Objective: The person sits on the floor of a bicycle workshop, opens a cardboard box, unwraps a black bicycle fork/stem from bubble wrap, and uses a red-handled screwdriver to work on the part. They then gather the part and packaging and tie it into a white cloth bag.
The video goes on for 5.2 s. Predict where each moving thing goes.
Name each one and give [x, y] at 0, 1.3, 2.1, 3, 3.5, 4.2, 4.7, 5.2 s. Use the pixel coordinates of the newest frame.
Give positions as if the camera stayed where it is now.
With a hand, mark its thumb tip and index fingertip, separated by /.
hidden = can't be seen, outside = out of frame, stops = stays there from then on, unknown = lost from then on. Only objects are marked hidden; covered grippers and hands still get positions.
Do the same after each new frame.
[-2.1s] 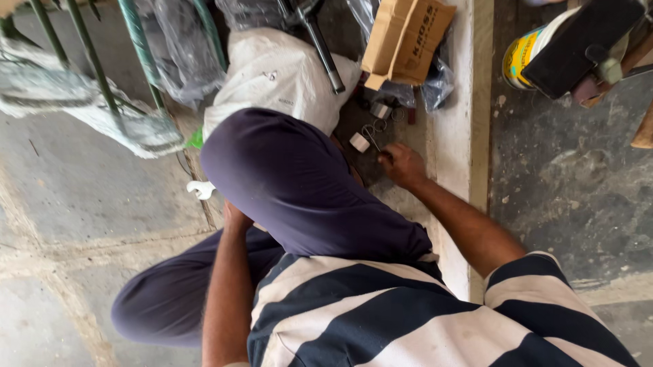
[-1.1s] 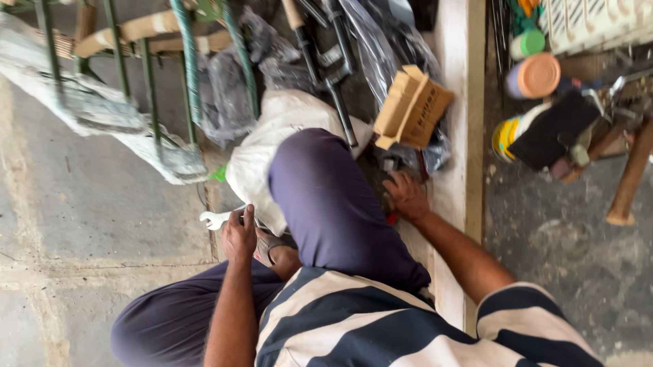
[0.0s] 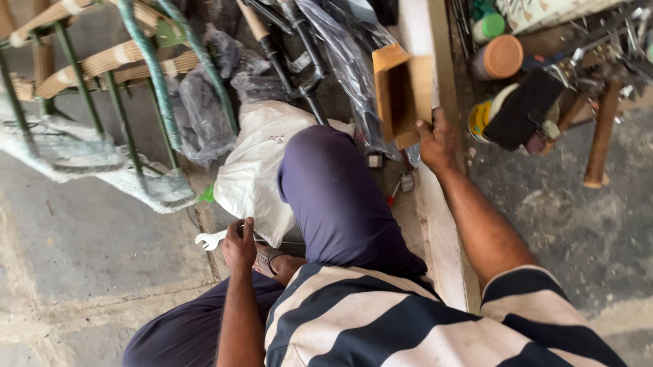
brown cardboard box: [402, 96] [373, 192] hidden hidden hidden hidden hidden hidden
left hand: [252, 208]/[245, 212] [354, 206]/[342, 147] [273, 155]/[259, 129] [306, 180]/[297, 163] [274, 212]/[264, 198] [268, 219]/[257, 216] [264, 213]/[254, 210] [261, 212]/[251, 210]
right hand: [418, 117]/[423, 112] [434, 214]/[420, 162] unknown

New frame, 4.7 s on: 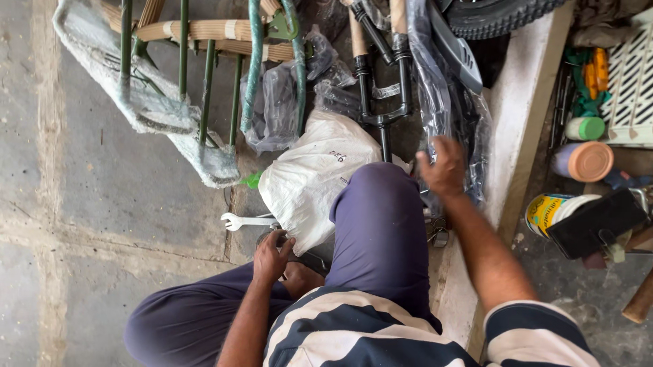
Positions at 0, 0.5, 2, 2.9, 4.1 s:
left hand: [297, 234]/[288, 226] [293, 231]/[284, 224] [294, 223]/[281, 218] [292, 216]/[295, 211] [303, 205]/[300, 200]
right hand: [418, 148]/[430, 131] [341, 106]/[341, 88] [309, 91]/[320, 60] [321, 172]/[320, 148] [336, 155]/[339, 158]

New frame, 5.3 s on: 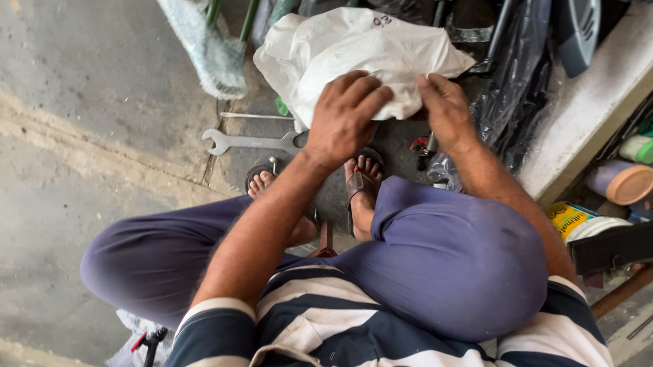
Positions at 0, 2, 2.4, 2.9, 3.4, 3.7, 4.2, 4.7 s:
white cloth drawstring bag: [352, 59] hidden [146, 165] [146, 165] [148, 159] [141, 163] [220, 178] [224, 178]
right hand: [427, 81]/[418, 87] [486, 86]/[517, 77] [319, 164]/[320, 138] [229, 164]/[217, 147] [209, 161]/[207, 150] [253, 140]/[248, 136] [266, 209]/[264, 177] [277, 224]/[276, 209]

